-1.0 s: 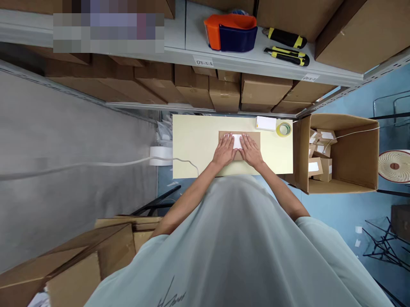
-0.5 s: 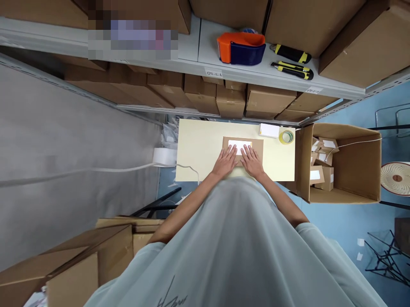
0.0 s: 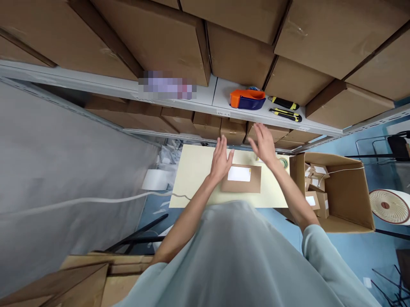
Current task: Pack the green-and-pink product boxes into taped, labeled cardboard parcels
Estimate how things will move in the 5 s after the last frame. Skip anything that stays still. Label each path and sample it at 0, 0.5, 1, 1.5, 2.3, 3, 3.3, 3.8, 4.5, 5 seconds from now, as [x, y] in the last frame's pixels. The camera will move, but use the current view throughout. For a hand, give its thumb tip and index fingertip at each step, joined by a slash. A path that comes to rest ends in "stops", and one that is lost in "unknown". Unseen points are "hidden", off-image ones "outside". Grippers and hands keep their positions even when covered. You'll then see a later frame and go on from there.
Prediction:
orange and blue tape dispenser: [247, 100] [248, 99] [249, 157] [245, 183] [233, 196] [233, 200] [234, 199] [233, 199] [250, 203] [247, 207]
left hand: [233, 152]/[227, 137] [250, 109]/[246, 94] [236, 167]/[231, 153] [223, 194]/[227, 189] [213, 198]/[216, 198] [214, 194]/[215, 196] [220, 194]/[218, 178] [219, 193]/[217, 193] [208, 194]/[207, 194] [209, 196]/[210, 197]
right hand: [249, 139]/[251, 125] [244, 107]/[250, 96] [249, 169]/[253, 165] [246, 194]/[248, 187] [234, 208]/[241, 200] [233, 211]/[239, 203] [235, 212]/[239, 204] [234, 209]/[241, 202] [249, 213]/[256, 208] [244, 216]/[251, 215]

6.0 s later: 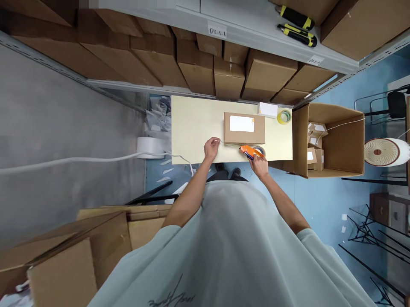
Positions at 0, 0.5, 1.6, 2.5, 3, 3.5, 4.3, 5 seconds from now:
brown cardboard parcel with white label: [244, 129] [244, 129] [246, 129] [242, 130] [243, 128] [238, 129] [236, 135] [236, 135]
orange and blue tape dispenser: [252, 153] [251, 153] [257, 157] [275, 146] [272, 135] [266, 145] [272, 145] [262, 132]
left hand: [219, 140]/[220, 141] [222, 139]/[224, 138] [253, 143]/[252, 128] [252, 143]/[248, 129] [253, 135]/[251, 128] [261, 128]/[258, 121] [257, 141]/[257, 135] [256, 146]/[255, 138]
right hand: [249, 158]/[254, 158] [247, 158]/[251, 160] [256, 163]/[258, 162] [278, 151]/[277, 150] [276, 139]/[274, 138] [268, 150]/[267, 148] [278, 147]/[274, 147] [268, 136]/[264, 134]

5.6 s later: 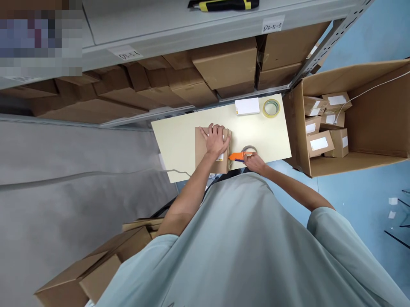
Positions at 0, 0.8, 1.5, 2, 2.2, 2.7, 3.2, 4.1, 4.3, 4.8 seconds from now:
brown cardboard parcel with white label: [213, 151] [215, 156] [216, 155] [208, 149] [208, 147] [210, 148] [208, 143] [203, 149] stops
orange and blue tape dispenser: [254, 134] [263, 133] [250, 143] [246, 149] [249, 150] [254, 133] [248, 142] [256, 127] [245, 117] [152, 13]
left hand: [228, 135]/[225, 128] [235, 152]/[236, 146] [232, 140]/[215, 133] [231, 145]/[223, 130] [230, 148]/[226, 133] [232, 156]/[232, 141] [229, 160]/[234, 145] [233, 156]/[234, 144] [224, 146]/[216, 129] [142, 34]/[127, 1]

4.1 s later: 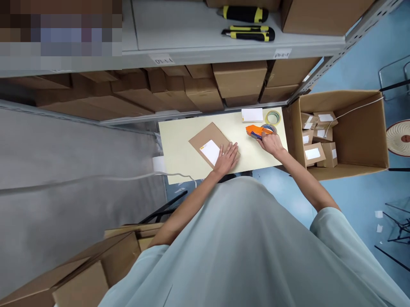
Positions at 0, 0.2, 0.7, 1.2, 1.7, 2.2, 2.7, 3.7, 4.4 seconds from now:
brown cardboard parcel with white label: [213, 148] [213, 148] [213, 148] [213, 148] [214, 147] [212, 144] [222, 142] [219, 152] [330, 135]
orange and blue tape dispenser: [260, 132] [252, 122] [187, 32] [181, 17] stops
left hand: [239, 158]/[239, 147] [233, 145]/[227, 130] [190, 49]/[183, 27] [177, 72]/[157, 44] [205, 151]/[193, 150] [215, 155]/[216, 160] [204, 145]/[203, 145] [204, 154]/[202, 150] [298, 134]/[290, 133]
right hand: [258, 139]/[265, 135] [249, 131]/[257, 126] [190, 49]/[198, 31] [207, 64]/[205, 46] [240, 160]/[240, 153] [232, 154]/[236, 145] [242, 148]/[250, 143] [240, 153]/[244, 148] [338, 145]/[335, 138]

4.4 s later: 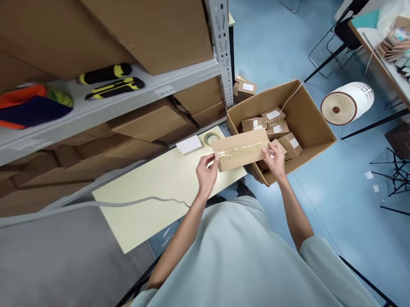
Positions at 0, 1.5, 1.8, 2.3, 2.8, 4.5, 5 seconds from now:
brown cardboard parcel with white label: [240, 149] [260, 131] stops
green-and-pink product box: hidden hidden hidden [250, 275] [250, 275] [257, 273] [261, 284]
left hand: [218, 156]/[215, 156] outside/[120, 306] outside outside outside [258, 268]/[261, 265] unknown
right hand: [263, 149]/[264, 141] [134, 237]/[141, 224] outside outside outside [252, 272]/[249, 271] [255, 286]/[252, 285]

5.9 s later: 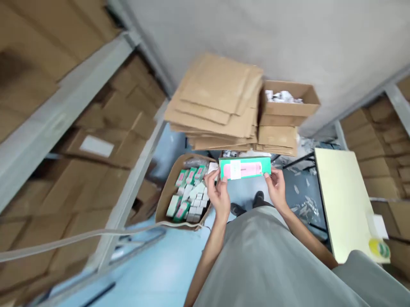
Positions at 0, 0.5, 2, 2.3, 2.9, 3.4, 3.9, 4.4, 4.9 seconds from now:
green-and-pink product box: [245, 168] [373, 188] [385, 177] [385, 180] [388, 180] [389, 185] [386, 184] [393, 183] [386, 183]
left hand: [223, 178]/[221, 172] [349, 179]/[339, 171] [361, 170]/[355, 175] [366, 172]/[358, 175] [368, 174]/[359, 176] [371, 178]/[362, 179] [370, 179]/[360, 179] [371, 176]/[362, 181] [371, 179]/[361, 178]
right hand: [265, 175]/[268, 174] [379, 204]/[374, 205] outside/[396, 187] [403, 186]/[391, 189] [409, 190]/[394, 190] [403, 189]/[392, 191] [400, 188]/[389, 191] outside/[395, 189] [402, 188]/[390, 191]

